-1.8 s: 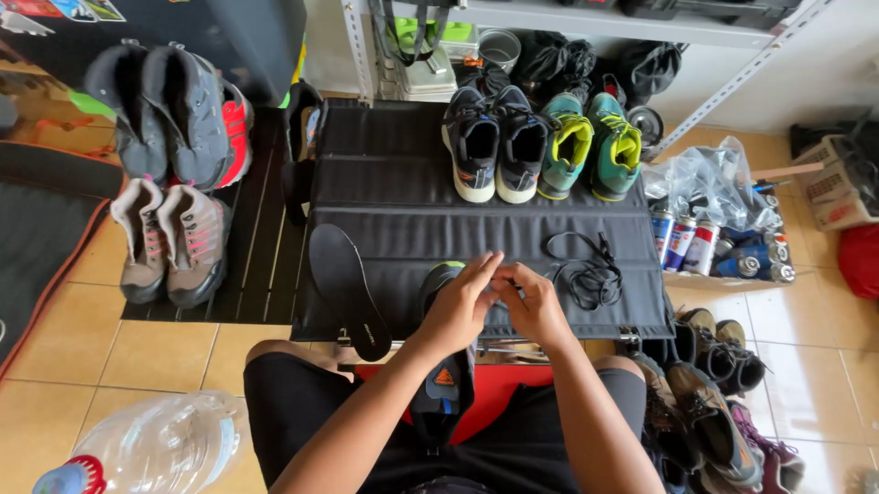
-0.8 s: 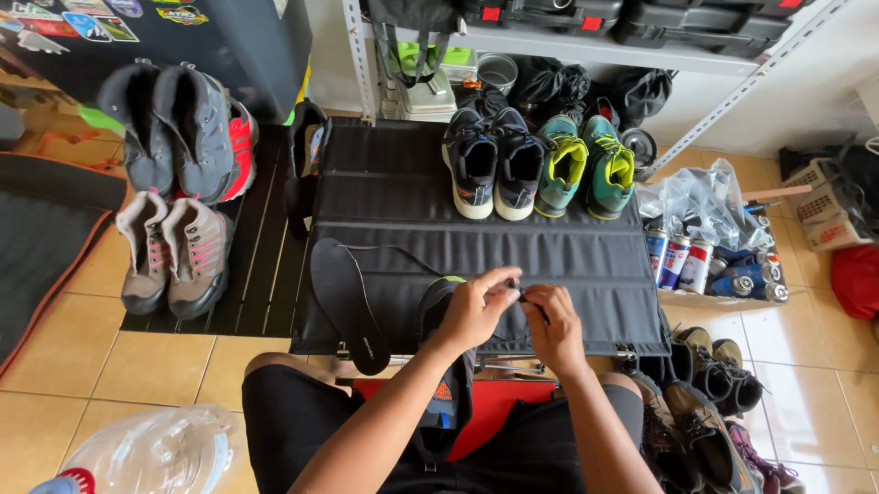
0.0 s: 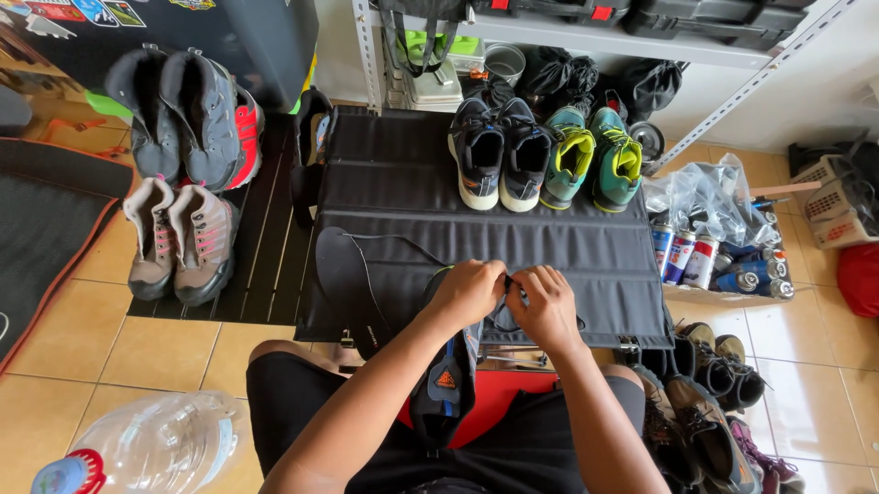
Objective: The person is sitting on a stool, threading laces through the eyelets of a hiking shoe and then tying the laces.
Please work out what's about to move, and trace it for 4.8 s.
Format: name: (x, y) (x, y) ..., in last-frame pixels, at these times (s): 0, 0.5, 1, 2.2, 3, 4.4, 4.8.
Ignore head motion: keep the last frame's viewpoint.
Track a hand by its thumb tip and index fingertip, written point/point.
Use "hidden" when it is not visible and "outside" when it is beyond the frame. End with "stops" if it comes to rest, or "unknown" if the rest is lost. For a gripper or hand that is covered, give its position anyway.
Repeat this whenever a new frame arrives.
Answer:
black shoelace: (507, 285) (508, 287) (503, 271) (405, 216) (427, 230) (427, 245) (381, 205)
black shoelace: (559, 267) (559, 267) (559, 267) (559, 267) (559, 267) (559, 267) (545, 315)
left hand: (503, 280)/(497, 283) (501, 274)/(498, 272) (502, 257)/(492, 239) (313, 179)/(319, 174) (249, 199)/(251, 204) (416, 206)/(420, 205) (281, 183)/(285, 178)
right hand: (518, 283)/(514, 282) (521, 292)/(530, 272) (500, 284)/(501, 287) (600, 276)/(599, 278) (610, 277)/(612, 279) (478, 347)/(486, 312) (633, 257)/(632, 259)

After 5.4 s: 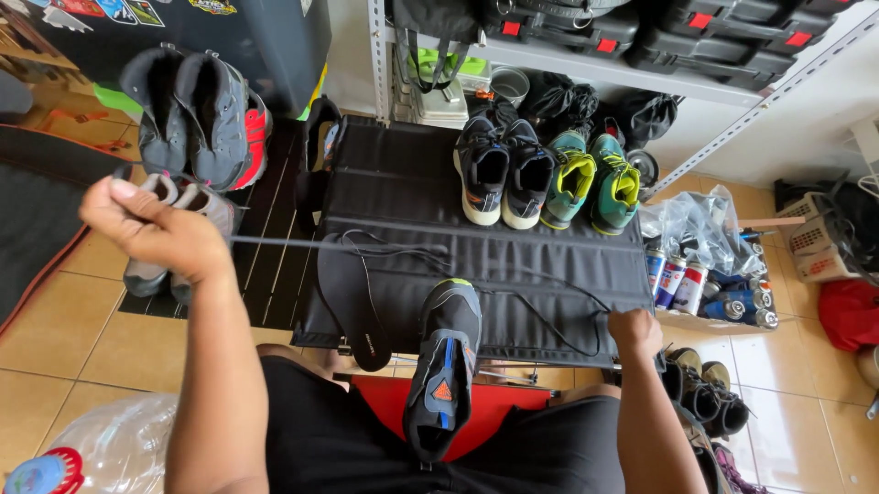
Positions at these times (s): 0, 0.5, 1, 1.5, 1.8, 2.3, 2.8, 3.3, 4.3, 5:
black shoelace: (323, 244) (416, 263) (384, 268) (385, 272) (380, 269) (376, 268) (374, 268) (375, 268) (383, 274) (388, 274)
left hand: (112, 190)/(126, 188) (402, 240)/(403, 244) (476, 318)/(471, 324) (447, 336)/(446, 323) (457, 357)/(451, 353) (454, 353)/(450, 350) (452, 348)/(451, 349) (451, 338)/(452, 346) (443, 409)/(442, 417) (441, 347)/(455, 331)
right hand: (614, 311)/(624, 330) (566, 274)/(578, 255) (464, 366)/(465, 349) (498, 351)/(499, 345) (470, 343)/(473, 330) (470, 345)/(474, 338) (482, 336)/(480, 330) (469, 336)/(473, 327) (473, 343)/(464, 325) (546, 481)/outside

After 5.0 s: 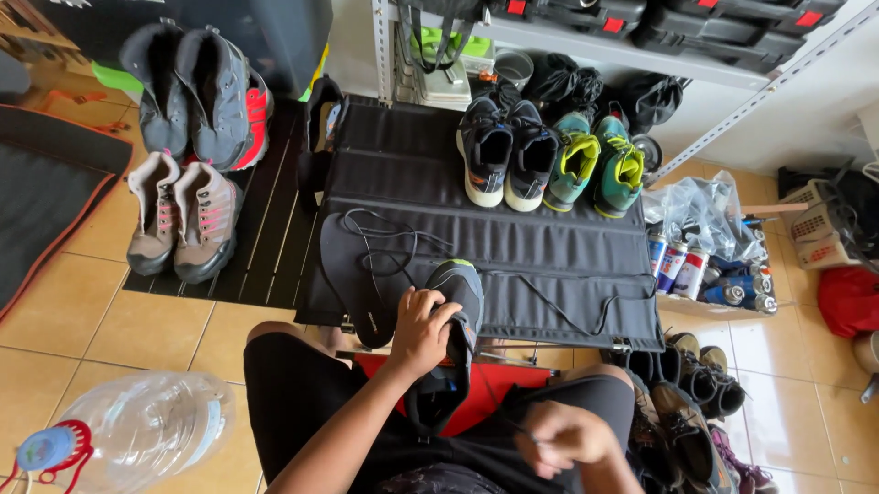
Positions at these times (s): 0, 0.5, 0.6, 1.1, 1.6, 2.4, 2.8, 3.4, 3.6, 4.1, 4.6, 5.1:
gray hiking shoe with orange tongue logo: (446, 346) (449, 347) (450, 349) (441, 356) (439, 359) (440, 356) (437, 351) (441, 349) (442, 351) (442, 350) (439, 347) (445, 283)
black shoelace: (391, 247) (394, 247) (514, 373) (465, 316) (460, 300) (482, 331) (447, 316) (522, 300) (524, 301) (529, 299) (526, 302) (484, 294)
left hand: (444, 323)/(457, 308) (452, 319)/(450, 312) (451, 317)/(446, 316) (439, 312)/(447, 307) (457, 304)/(475, 284) (460, 322)/(469, 298) (442, 328)/(447, 304) (443, 339)/(433, 318) (441, 338)/(436, 321) (437, 335)/(435, 320) (438, 333)/(440, 320) (428, 258)/(429, 249)
right hand: (547, 446)/(564, 468) (685, 410)/(680, 406) (637, 402)/(650, 406) (477, 318)/(475, 308) (455, 314)/(454, 295) (509, 317)/(513, 285) (452, 319)/(447, 318) (449, 305)/(444, 313) (444, 308)/(439, 315) (443, 315)/(442, 320) (439, 331)/(447, 333) (506, 357)/(510, 371)

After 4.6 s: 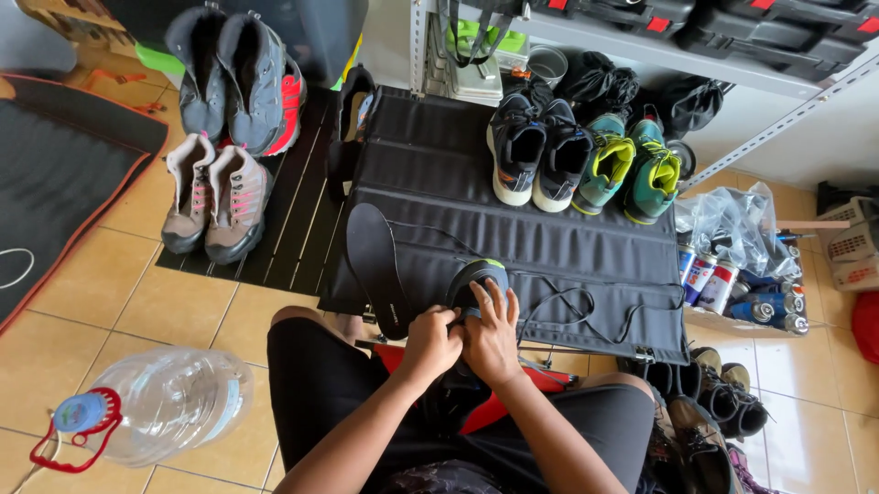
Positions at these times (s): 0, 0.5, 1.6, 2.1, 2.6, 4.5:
gray hiking shoe with orange tongue logo: (463, 340) (472, 276) (466, 270) (466, 270) (466, 270) (453, 268)
black shoelace: (552, 302) (509, 291) (549, 352) (520, 343) (534, 345) (488, 374)
left hand: (461, 327)/(463, 314) (455, 250)/(456, 242) (563, 366)/(573, 340) (482, 320)/(480, 322) (508, 340)/(526, 312) (471, 292)/(469, 284)
right hand: (462, 325)/(469, 326) (531, 355)/(534, 370) (568, 360)/(570, 379) (573, 372)/(565, 385) (571, 380)/(565, 385) outside

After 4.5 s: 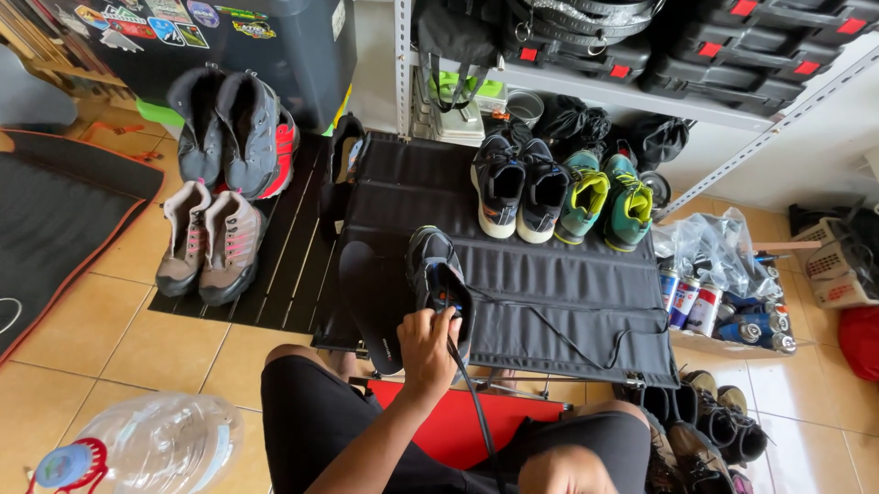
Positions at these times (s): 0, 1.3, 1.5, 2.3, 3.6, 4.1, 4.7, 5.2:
gray hiking shoe with orange tongue logo: (439, 298) (470, 308) (470, 310) (479, 319) (451, 357) (451, 357) (463, 329) (459, 322)
black shoelace: (474, 398) (469, 356) (477, 352) (453, 390) (488, 332) (492, 299) (511, 383) (505, 370)
left hand: (458, 321)/(456, 312) (443, 321)/(450, 283) (413, 306)/(432, 274) (442, 317)/(440, 314) (346, 324)/(353, 321) (396, 351)/(380, 333) (443, 297)/(455, 299) (516, 383)/(520, 370)
right hand: outside (476, 379)/(476, 392) (490, 377)/(479, 383) (449, 466)/(467, 465) (660, 327)/(649, 324) (653, 341)/(648, 349) (559, 384)/(553, 373) (523, 375)/(521, 367)

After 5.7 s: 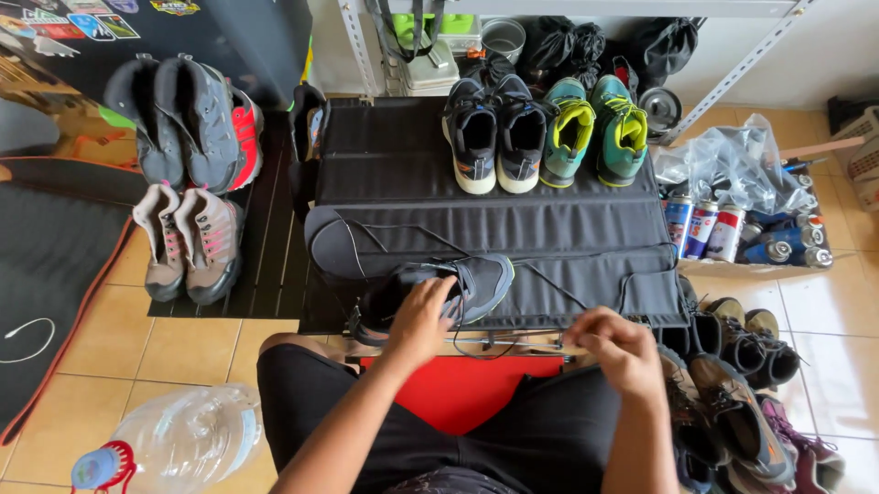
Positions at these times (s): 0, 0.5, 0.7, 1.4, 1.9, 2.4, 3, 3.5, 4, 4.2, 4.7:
black shoelace: (505, 339) (469, 312) (473, 306) (467, 300) (463, 295) (439, 287) (425, 286) (461, 296) (438, 299) (405, 298) (429, 274)
left hand: (449, 320)/(455, 281) (440, 312)/(462, 288) (445, 313)/(467, 287) (454, 299)/(467, 289) (460, 308)/(467, 307) (394, 291)/(402, 282) (385, 264)/(392, 260) (454, 301)/(462, 299) (407, 298)/(409, 302) (349, 296)/(351, 301) (420, 287)/(417, 258)
right hand: (570, 335)/(581, 351) (476, 308)/(474, 302) (481, 304)/(479, 298) (480, 307)/(481, 307) (471, 307)/(467, 301) (471, 310)/(464, 291) (470, 312)/(464, 290) (470, 328)/(472, 279) (471, 332)/(478, 278) (471, 329)/(479, 278) (475, 295)/(475, 278)

